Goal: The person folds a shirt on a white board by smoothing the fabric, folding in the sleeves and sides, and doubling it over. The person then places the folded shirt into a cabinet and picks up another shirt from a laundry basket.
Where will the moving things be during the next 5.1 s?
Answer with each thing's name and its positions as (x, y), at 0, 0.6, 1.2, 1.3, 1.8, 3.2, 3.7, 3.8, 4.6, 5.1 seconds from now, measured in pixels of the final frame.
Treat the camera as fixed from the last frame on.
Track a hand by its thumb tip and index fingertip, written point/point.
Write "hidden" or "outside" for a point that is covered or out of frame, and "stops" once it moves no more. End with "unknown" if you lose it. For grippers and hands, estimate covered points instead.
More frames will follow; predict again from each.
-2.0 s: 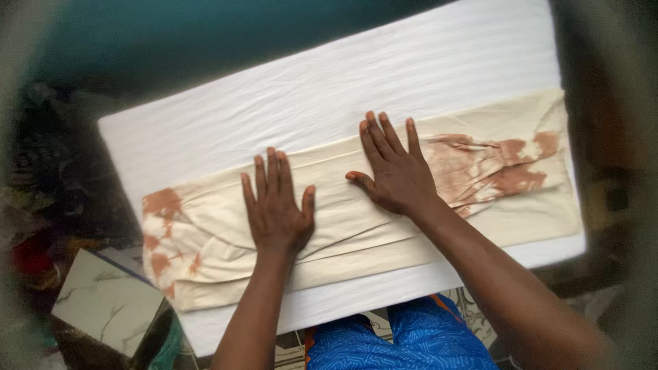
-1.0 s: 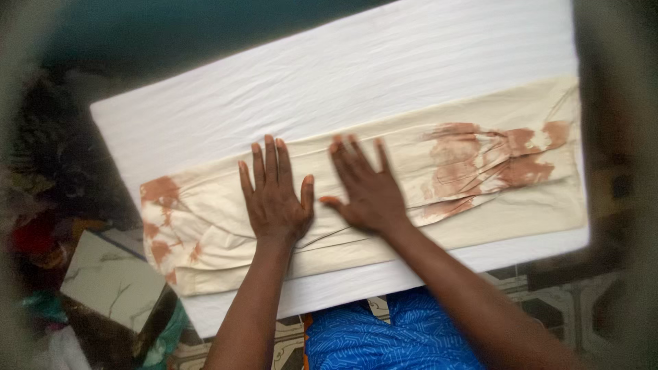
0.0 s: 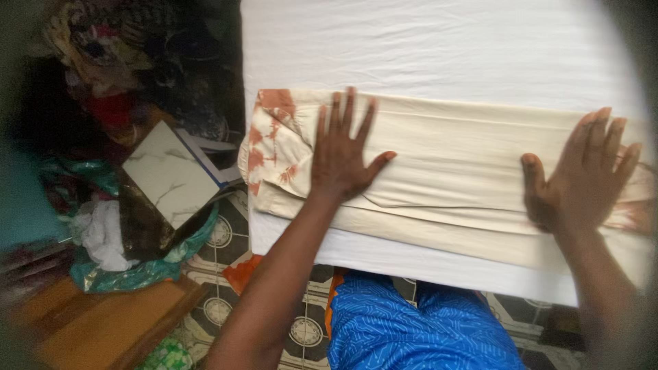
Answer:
left hand: (395, 154)/(373, 101) (324, 120)/(280, 70) (402, 141)/(380, 93) (400, 140)/(379, 94) (396, 141)/(377, 94) (397, 133)/(378, 88) (457, 173)/(461, 134) (463, 178)/(465, 137) (487, 196)/(470, 140) (345, 206)/(312, 177)
right hand: (524, 157)/(597, 113) (533, 151)/(607, 112) (537, 158)/(610, 123) (462, 163)/(523, 111) (540, 145)/(594, 92) (606, 195)/outside (448, 186)/(471, 150) (458, 193)/(483, 153) (651, 260)/outside (367, 163)/(360, 134)

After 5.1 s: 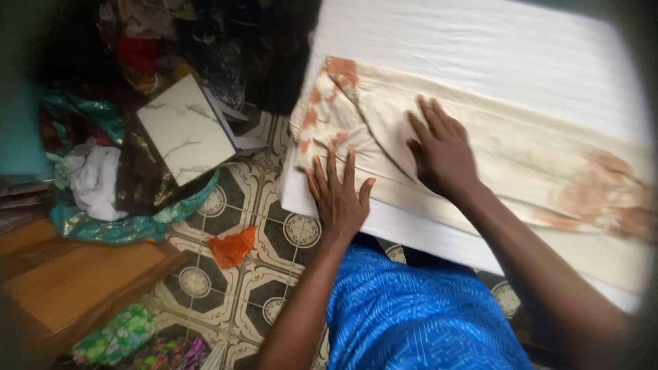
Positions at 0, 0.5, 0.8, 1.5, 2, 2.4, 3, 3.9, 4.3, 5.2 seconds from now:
cream shirt with rust-brown tie-dye pattern: (468, 164) (455, 166) (460, 162) (432, 128) (448, 150) (441, 145) (440, 141) (494, 152) stops
left hand: (373, 181)/(350, 148) (329, 156)/(321, 168) (339, 169)/(335, 175) (410, 208)/(415, 185) (489, 248)/(490, 241) (470, 218)/(462, 224) (469, 222)/(459, 229) (464, 166)/(450, 122) (430, 159)/(400, 125) (449, 102)/(453, 61)
right hand: (409, 142)/(410, 113) (371, 102)/(375, 75) (384, 102)/(382, 83) (500, 77)/(489, 65) (587, 154)/(579, 137) (572, 140)/(571, 136) (573, 143)/(574, 137) (477, 147)/(504, 99) (409, 124)/(414, 89) (451, 105)/(485, 80)

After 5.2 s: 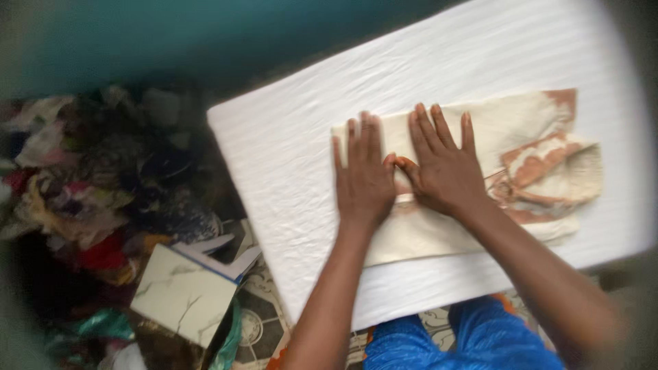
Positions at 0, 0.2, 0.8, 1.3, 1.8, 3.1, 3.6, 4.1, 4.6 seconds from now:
cream shirt with rust-brown tie-dye pattern: (463, 177) (463, 177) (463, 177) (463, 177) (460, 188) (491, 182) stops
left hand: (392, 155)/(371, 118) (398, 152)/(367, 113) (402, 144)/(372, 107) (367, 193)/(360, 192) (344, 252)/(335, 251) (424, 187)/(394, 146) (415, 201)/(392, 159) (419, 192)/(391, 154) (400, 149)/(379, 112)
right hand: (395, 158)/(414, 113) (430, 120)/(466, 71) (431, 258)/(439, 208) (572, 249)/(584, 235) (559, 239)/(572, 229) (479, 176)/(493, 159) (382, 177)/(402, 122) (383, 132)/(418, 74) (402, 128)/(428, 80)

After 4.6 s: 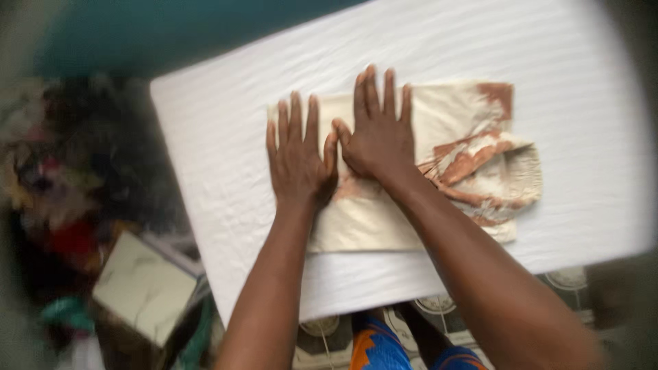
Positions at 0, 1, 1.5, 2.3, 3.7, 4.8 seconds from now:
left hand: (332, 135)/(311, 98) (338, 135)/(314, 96) (338, 135)/(314, 95) (334, 132)/(311, 94) (348, 197)/(313, 161) (353, 230)/(317, 195)
right hand: (338, 115)/(365, 69) (418, 77)/(443, 30) (395, 79)/(420, 19) (354, 275)/(364, 221) (400, 254)/(416, 212) (243, 118)/(266, 58)

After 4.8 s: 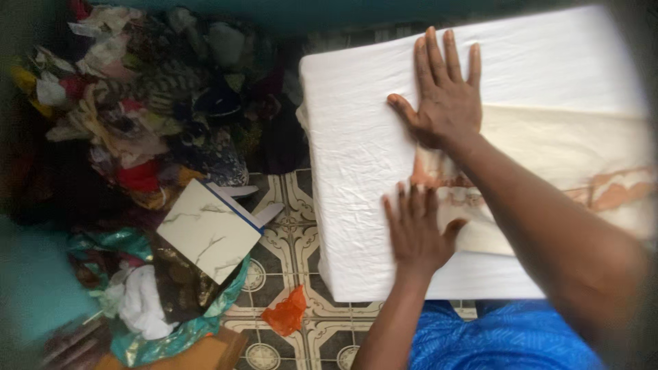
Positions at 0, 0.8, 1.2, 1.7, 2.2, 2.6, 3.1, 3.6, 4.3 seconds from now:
cream shirt with rust-brown tie-dye pattern: (535, 180) (511, 196) (567, 177) (656, 156) (528, 144) (541, 153) (551, 141) (540, 137) (544, 131)
left hand: (464, 220)/(428, 182) (446, 238)/(445, 239) (462, 207)/(439, 182) (502, 214)/(504, 189) (464, 229)/(443, 226) (481, 238)/(457, 230) (535, 102)/(516, 98) (558, 84)/(545, 88) (539, 85)/(540, 43)
right hand: (389, 99)/(420, 39) (482, 144)/(503, 122) outside/(643, 79) outside (571, 229)/(574, 230) (582, 235)/(595, 230) (565, 116)/(573, 106) (525, 98)/(526, 69) (529, 184)/(546, 142)

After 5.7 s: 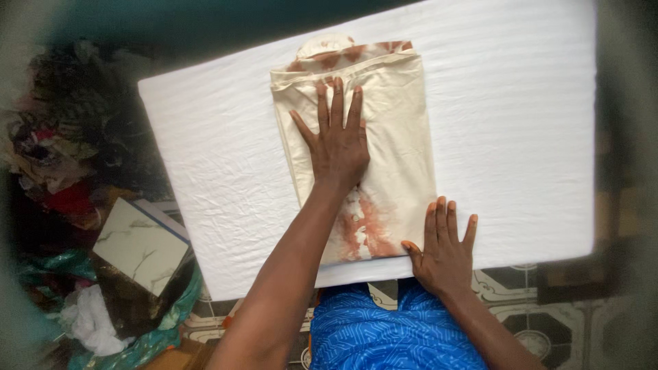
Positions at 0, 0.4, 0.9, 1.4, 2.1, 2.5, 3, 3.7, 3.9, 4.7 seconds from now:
cream shirt with rust-brown tie-dye pattern: (360, 154) (360, 154) (360, 154) (360, 154) (360, 154) (360, 154) (360, 154) (373, 143) (373, 151) (378, 187)
left hand: (366, 122)/(361, 85) (454, 119)/(433, 75) (462, 111)/(439, 66) (392, 190)/(366, 158) (359, 249)/(324, 218) (329, 300)/(305, 272) (334, 230)/(321, 233) (342, 263)/(327, 243) (320, 262)/(304, 226) (315, 225)/(309, 233)
right hand: (405, 242)/(433, 204) (390, 209)/(405, 173) (397, 278)/(429, 235) (394, 233)/(395, 207) (261, 145)/(273, 87) (267, 150)/(276, 96) (448, 231)/(473, 217) (437, 239)/(408, 213) (436, 245)/(402, 220) (446, 237)/(442, 214)

